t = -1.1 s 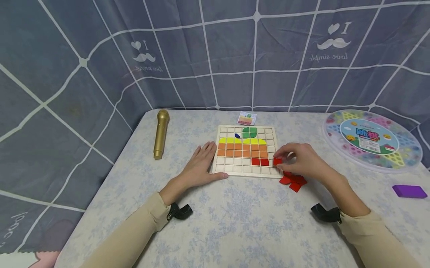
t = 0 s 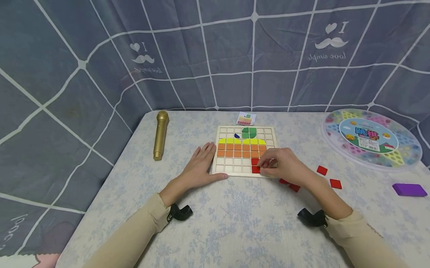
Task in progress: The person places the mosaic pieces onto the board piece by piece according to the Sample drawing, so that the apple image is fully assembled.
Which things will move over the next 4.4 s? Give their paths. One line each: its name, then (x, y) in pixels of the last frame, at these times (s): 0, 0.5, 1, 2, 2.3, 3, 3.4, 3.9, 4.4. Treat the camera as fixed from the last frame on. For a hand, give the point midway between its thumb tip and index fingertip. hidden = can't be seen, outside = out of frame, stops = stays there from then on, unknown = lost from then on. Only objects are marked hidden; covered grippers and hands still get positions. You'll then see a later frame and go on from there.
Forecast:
red quarter-circle tile: (284, 182) (284, 182) (284, 178) (273, 177) (269, 171) (266, 170) stops
right hand: (259, 170) (279, 175) (282, 181) (268, 180) (263, 177) (262, 171) (263, 172) (280, 167) (285, 175)

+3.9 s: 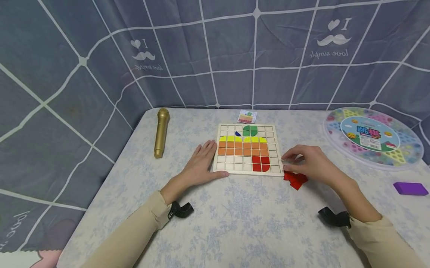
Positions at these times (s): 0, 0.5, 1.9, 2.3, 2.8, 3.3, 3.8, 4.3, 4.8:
red square tile: (294, 178) (294, 174) (247, 159) stops
red square tile: (323, 169) (323, 169) (323, 169) (323, 169) (323, 169) (323, 169) (323, 165) (298, 164) (255, 165)
right hand: (281, 165) (286, 174) (245, 163) (247, 163) (286, 159) (312, 166) (317, 169) (293, 165) (251, 166)

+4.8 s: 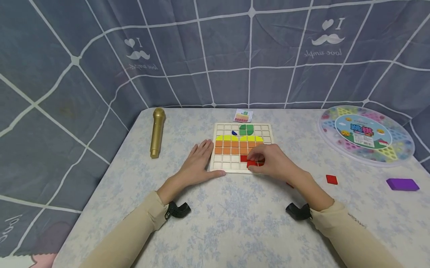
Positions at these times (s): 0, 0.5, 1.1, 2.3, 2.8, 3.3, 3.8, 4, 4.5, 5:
red square tile: (284, 168) (284, 168) (284, 168) (284, 168) (285, 168) (285, 167) (279, 164) (269, 165) (242, 164) (235, 166)
right hand: (247, 165) (242, 169) (259, 162) (283, 166) (283, 168) (285, 168) (278, 166) (267, 166) (241, 167) (234, 167)

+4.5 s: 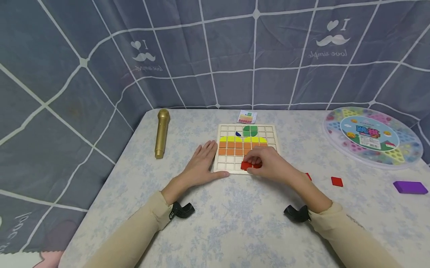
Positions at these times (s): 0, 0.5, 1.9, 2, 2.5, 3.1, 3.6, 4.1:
red quarter-circle tile: hidden hidden (289, 176) (289, 176) (289, 175) (256, 162) (224, 164) (221, 166)
right hand: (245, 168) (239, 168) (285, 177) (286, 177) (286, 178) (253, 163) (222, 163) (217, 166)

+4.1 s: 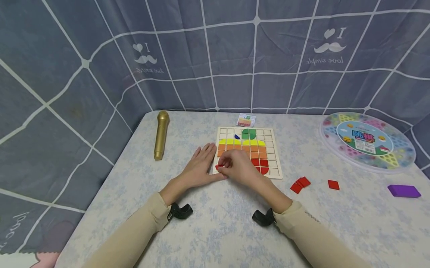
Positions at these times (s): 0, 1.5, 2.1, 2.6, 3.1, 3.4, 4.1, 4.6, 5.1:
red square tile: (305, 181) (305, 181) (305, 181) (303, 180) (301, 178) (297, 172) (249, 159) (241, 161) (238, 162)
right hand: (216, 168) (279, 168) (303, 182) (302, 183) (300, 181) (294, 175) (247, 161) (237, 162) (238, 162)

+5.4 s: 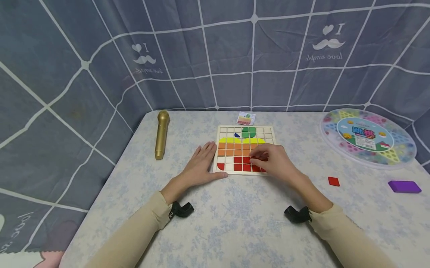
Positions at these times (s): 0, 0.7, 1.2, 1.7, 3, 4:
red square tile: (300, 180) (300, 180) (300, 180) (301, 180) (285, 169) (229, 166)
right hand: (249, 160) (289, 170) (301, 186) (297, 182) (283, 171) (227, 167)

